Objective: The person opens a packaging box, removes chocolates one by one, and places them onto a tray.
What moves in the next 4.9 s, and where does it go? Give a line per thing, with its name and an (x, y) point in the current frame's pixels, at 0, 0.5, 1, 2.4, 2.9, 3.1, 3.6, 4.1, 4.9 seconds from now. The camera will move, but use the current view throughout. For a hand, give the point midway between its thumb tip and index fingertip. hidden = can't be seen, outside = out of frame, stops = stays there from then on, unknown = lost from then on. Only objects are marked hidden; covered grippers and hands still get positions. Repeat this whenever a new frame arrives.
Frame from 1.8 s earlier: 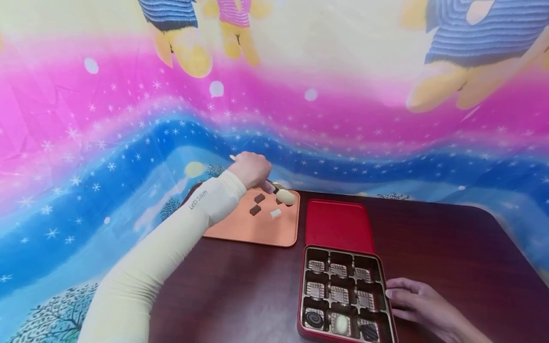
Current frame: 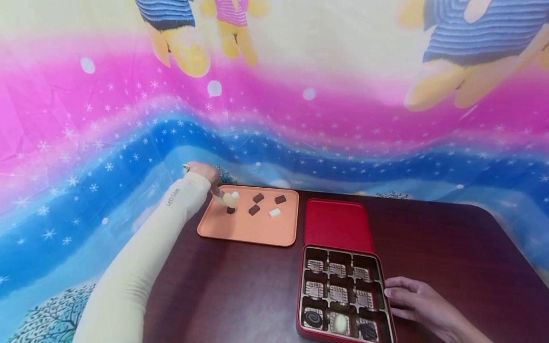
metal tongs with cream tips: (216, 191) (248, 184) (284, 209) (299, 290) (306, 307) (309, 313) (311, 314) (310, 310) (305, 266)
left hand: (217, 193) (242, 185) (275, 214) (292, 288) (298, 291) (303, 294) (303, 297) (302, 289) (295, 261)

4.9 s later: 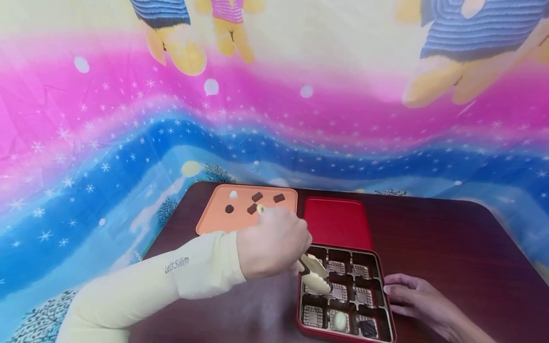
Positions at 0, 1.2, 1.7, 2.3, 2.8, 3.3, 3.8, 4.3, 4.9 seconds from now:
metal tongs with cream tips: (303, 265) (259, 209) (261, 207) (263, 203) (292, 223) (316, 265) (325, 295) (333, 305) (338, 309)
left hand: (293, 260) (254, 210) unknown

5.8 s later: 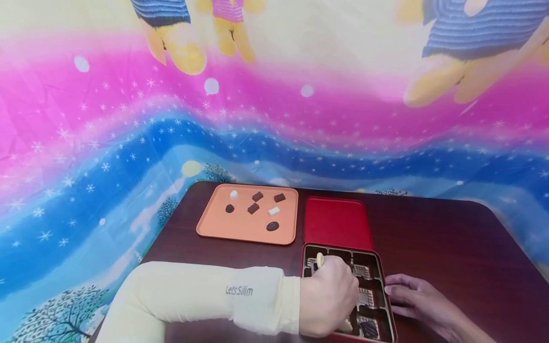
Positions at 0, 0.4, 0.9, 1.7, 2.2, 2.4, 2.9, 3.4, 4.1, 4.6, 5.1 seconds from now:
metal tongs with cream tips: (341, 310) (340, 307) (338, 309) (342, 276) (345, 275) (344, 275) (341, 275) (341, 294) (338, 299) (325, 265) (297, 226)
oval white chocolate: hidden hidden hidden hidden hidden hidden hidden hidden (347, 323) (344, 291) (317, 254)
left hand: (336, 302) (337, 308) (333, 301) (352, 294) (356, 294) (356, 295) (353, 297) (348, 296) (340, 281) (320, 240) (286, 218)

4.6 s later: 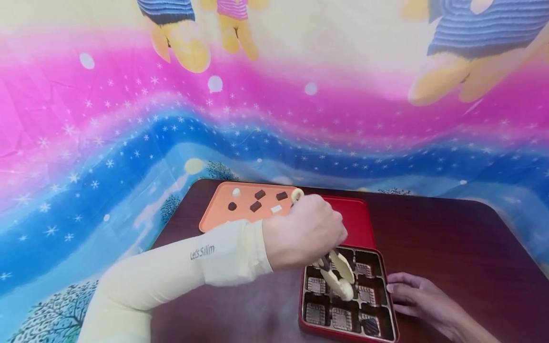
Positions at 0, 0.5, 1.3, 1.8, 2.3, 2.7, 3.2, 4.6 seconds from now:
metal tongs with cream tips: (328, 262) (299, 224) (250, 196) (239, 198) (237, 199) (247, 190) (287, 201) (362, 292)
oval white chocolate: (347, 288) (320, 251) (271, 219) (256, 220) (254, 220) stops
left hand: (323, 237) (289, 216) (244, 196) (233, 197) (231, 199) (241, 193) (281, 204) (363, 268)

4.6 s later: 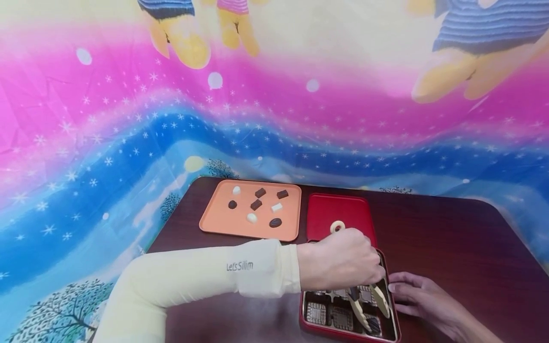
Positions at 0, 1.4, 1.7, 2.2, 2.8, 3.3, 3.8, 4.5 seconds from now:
metal tongs with cream tips: (364, 293) (380, 311) (378, 310) (378, 311) (378, 304) (382, 301) (375, 279) (315, 223)
square ridged dark chocolate: (373, 326) hidden hidden hidden hidden (388, 332) (391, 317) (335, 253)
left hand: (365, 269) (397, 292) (397, 294) (396, 296) (398, 290) (399, 280) (382, 256) (308, 216)

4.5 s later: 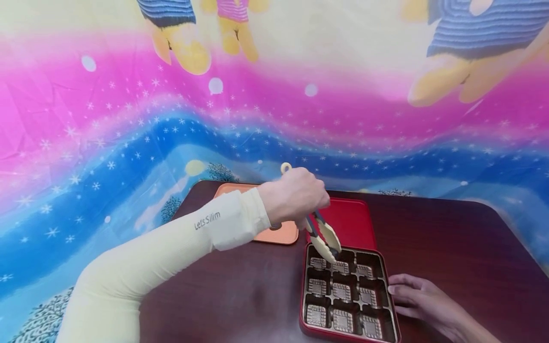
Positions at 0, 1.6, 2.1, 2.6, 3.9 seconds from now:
metal tongs with cream tips: (314, 224) hidden hidden (215, 196) (240, 232)
square ridged dark chocolate: (335, 254) hidden hidden (232, 220) (232, 220)

